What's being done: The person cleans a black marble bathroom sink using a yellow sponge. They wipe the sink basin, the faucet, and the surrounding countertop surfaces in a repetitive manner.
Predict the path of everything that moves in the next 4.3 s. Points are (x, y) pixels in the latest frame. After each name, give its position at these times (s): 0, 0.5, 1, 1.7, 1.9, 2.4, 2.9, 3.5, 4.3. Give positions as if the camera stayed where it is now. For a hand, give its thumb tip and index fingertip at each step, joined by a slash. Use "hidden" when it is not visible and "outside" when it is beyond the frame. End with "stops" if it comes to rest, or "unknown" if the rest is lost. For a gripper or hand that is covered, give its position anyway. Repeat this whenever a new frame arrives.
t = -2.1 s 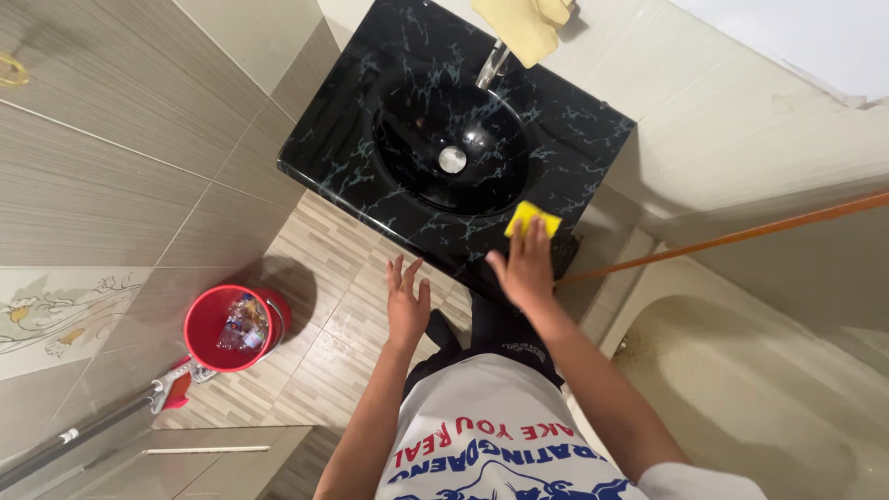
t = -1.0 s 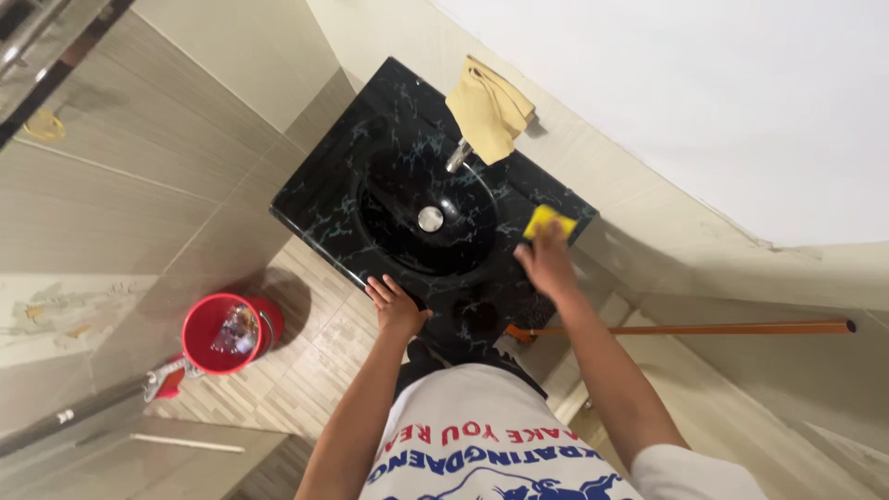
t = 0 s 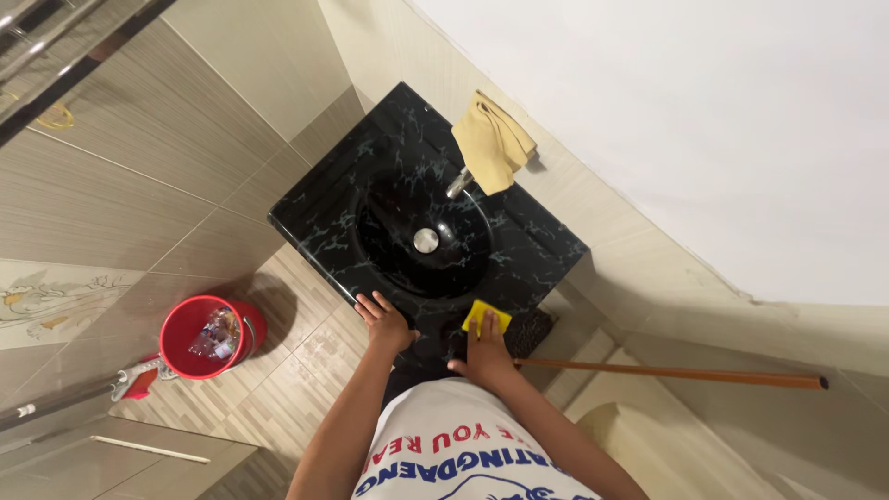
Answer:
yellow sponge: (486, 321) (522, 279) (561, 240) (507, 210) (491, 201) (509, 220) (517, 264) (517, 284) (565, 255)
left hand: (418, 334)/(384, 322) (420, 333)/(384, 305) (419, 335)/(384, 319) (421, 337)/(387, 327) (422, 338)/(386, 327) (423, 335)/(390, 321) (421, 334)/(384, 312) (422, 334)/(387, 318) (426, 332)/(378, 290)
right hand: (455, 357)/(481, 312) (481, 311)/(512, 278) (513, 260)/(549, 234) (474, 243)/(501, 205) (465, 236)/(485, 197) (477, 251)/(501, 218) (480, 286)/(512, 256) (478, 309)/(512, 277) (544, 283)/(553, 252)

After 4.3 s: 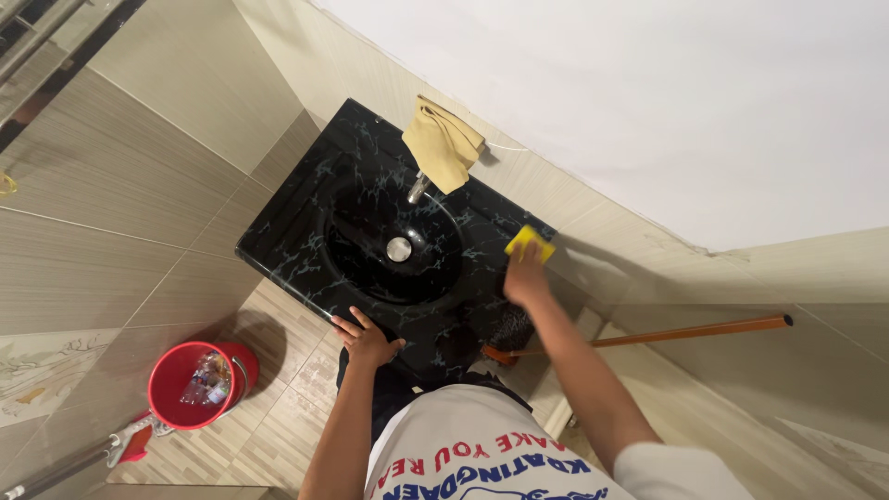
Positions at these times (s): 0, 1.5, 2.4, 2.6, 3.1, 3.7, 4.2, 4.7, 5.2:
yellow sponge: (529, 246) (510, 277) (501, 238) (486, 235) (466, 195) (443, 195) (438, 203) (463, 228) (474, 236)
left hand: (404, 343)/(350, 310) (410, 351)/(362, 315) stops
right hand: (514, 276)/(518, 245) (498, 301)/(508, 269) (466, 269)/(490, 234) (451, 273)/(478, 235) (435, 233)/(455, 193) (420, 229)/(441, 194) (412, 240)/(431, 206) (431, 269)/(453, 234) (437, 267)/(461, 231)

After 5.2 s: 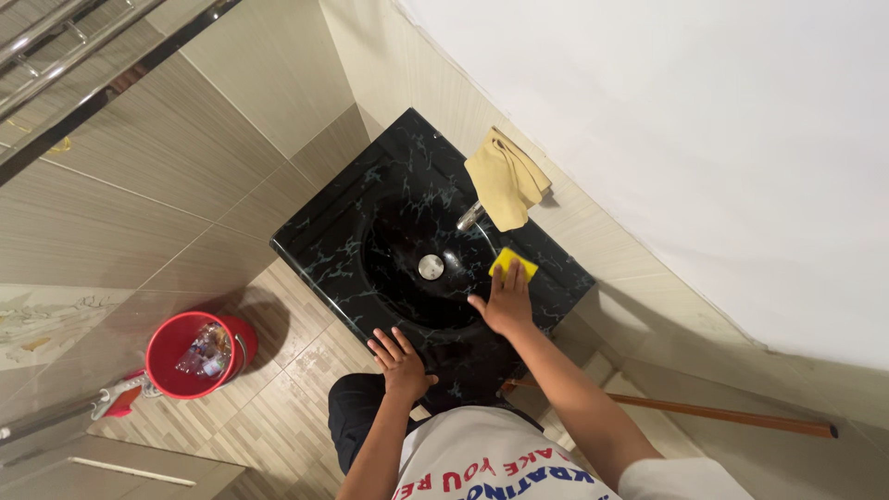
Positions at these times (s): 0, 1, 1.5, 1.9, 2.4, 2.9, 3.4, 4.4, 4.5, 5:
yellow sponge: (514, 268) (520, 223) (517, 236) (549, 249) (533, 283) (504, 334) (512, 288) (542, 266) (526, 301) (566, 284)
right hand: (471, 293)/(500, 261) (476, 241)/(506, 216) (474, 256)/(509, 232) (506, 265)/(538, 243) (487, 318)/(520, 282) (467, 375)/(493, 325) (473, 325)/(497, 282) (495, 302)/(528, 267) (481, 341)/(512, 300) (515, 307)/(549, 277)

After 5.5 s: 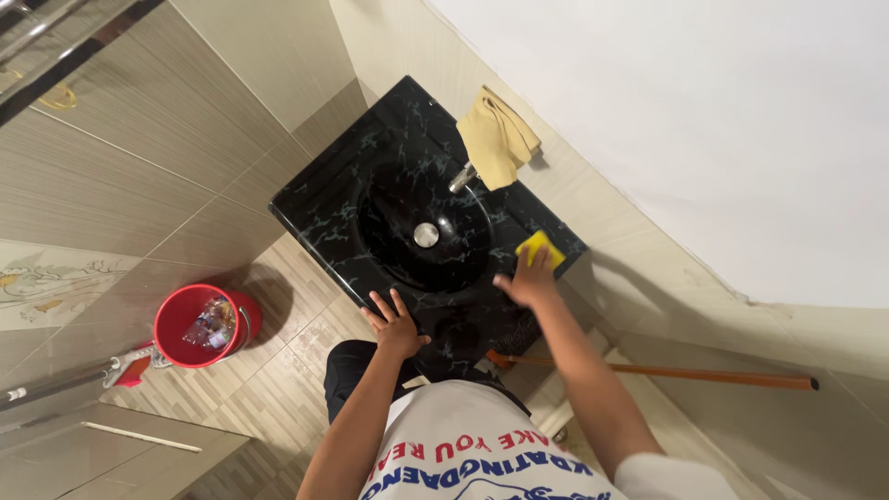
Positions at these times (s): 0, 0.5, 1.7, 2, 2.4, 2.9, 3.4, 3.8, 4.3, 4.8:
yellow sponge: (540, 253) (495, 302) (455, 335) (526, 264) (501, 310) (483, 340) (488, 309) (563, 248) (541, 276) (473, 318)
right hand: (491, 284)/(523, 250) (469, 348)/(484, 302) (440, 382)/(445, 335) (478, 307)/(502, 267) (478, 353)/(492, 311) (460, 378)/(473, 336) (464, 353)/(478, 313) (514, 280)/(540, 248) (505, 325)/(522, 284) (461, 367)/(464, 322)

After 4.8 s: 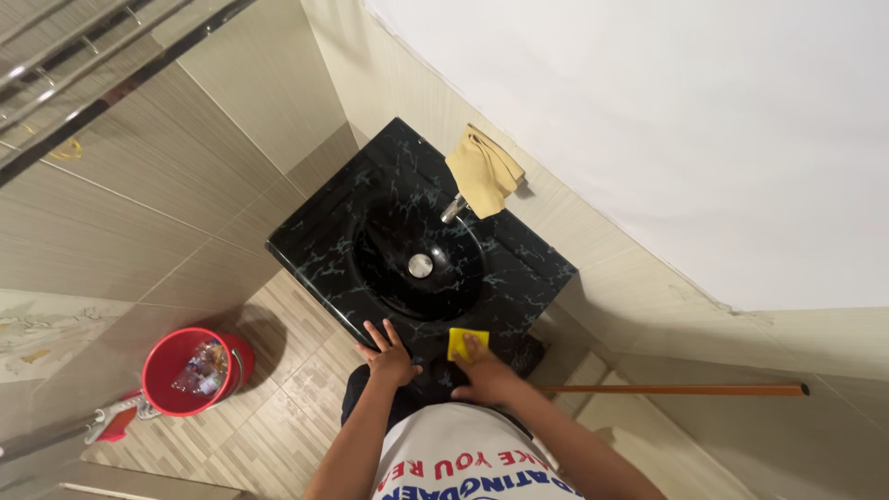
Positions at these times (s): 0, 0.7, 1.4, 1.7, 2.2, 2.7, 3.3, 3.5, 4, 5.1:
yellow sponge: (468, 344) (493, 326) (520, 296) (510, 307) (554, 285) (529, 301) (534, 305) (526, 305) (553, 270) (491, 226)
left hand: (422, 373)/(392, 344) (424, 372)/(390, 330) (421, 372)/(391, 342) (422, 370)/(389, 336) (422, 372)/(390, 336) (422, 373)/(383, 326) stops
right hand: (458, 394)/(460, 349) (476, 376)/(480, 331) (489, 344)/(505, 303) (473, 352)/(496, 308) (524, 322)/(534, 288) (521, 338)/(510, 305) (523, 340)/(510, 310) (504, 340)/(513, 307) (514, 302)/(534, 272) (461, 258)/(482, 231)

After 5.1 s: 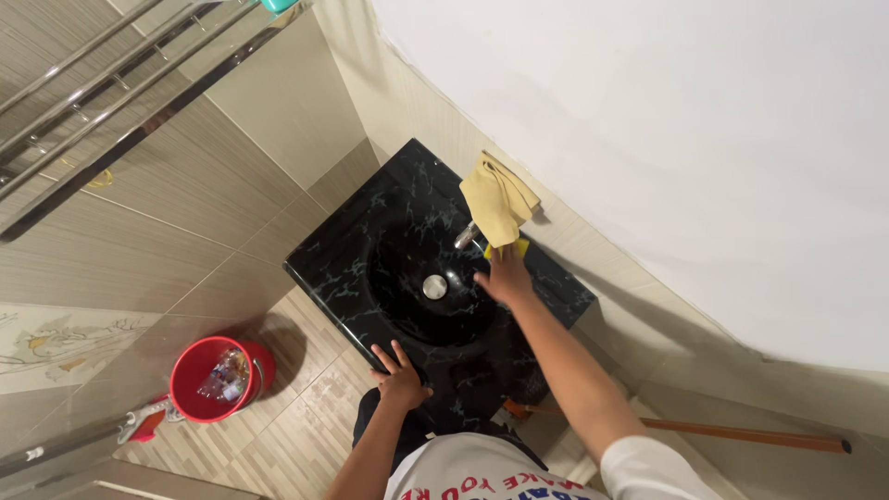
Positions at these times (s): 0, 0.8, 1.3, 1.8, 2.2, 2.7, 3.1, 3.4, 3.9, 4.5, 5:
yellow sponge: (507, 249) (494, 277) (503, 263) (509, 252) (517, 248) (515, 247) (515, 266) (521, 262) (543, 285) (548, 323) (525, 342)
left hand: (432, 396)/(396, 348) (432, 399)/(401, 364) (431, 393)/(402, 374) (430, 391)/(398, 368) (430, 391)/(398, 355) (430, 391)/(395, 358) (431, 391)/(400, 371) (430, 393)/(401, 379) (432, 391)/(400, 361) (421, 397)/(381, 347) (418, 401)/(384, 353)
right hand: (476, 280)/(498, 253) (471, 313)/(484, 276) (471, 290)/(495, 255) (466, 266)/(503, 242) (471, 259)/(503, 240) (465, 260)/(501, 240) (474, 292)/(508, 259) (476, 281)/(512, 252) (496, 297)/(535, 276) (504, 323)/(543, 307) (486, 341)/(524, 327)

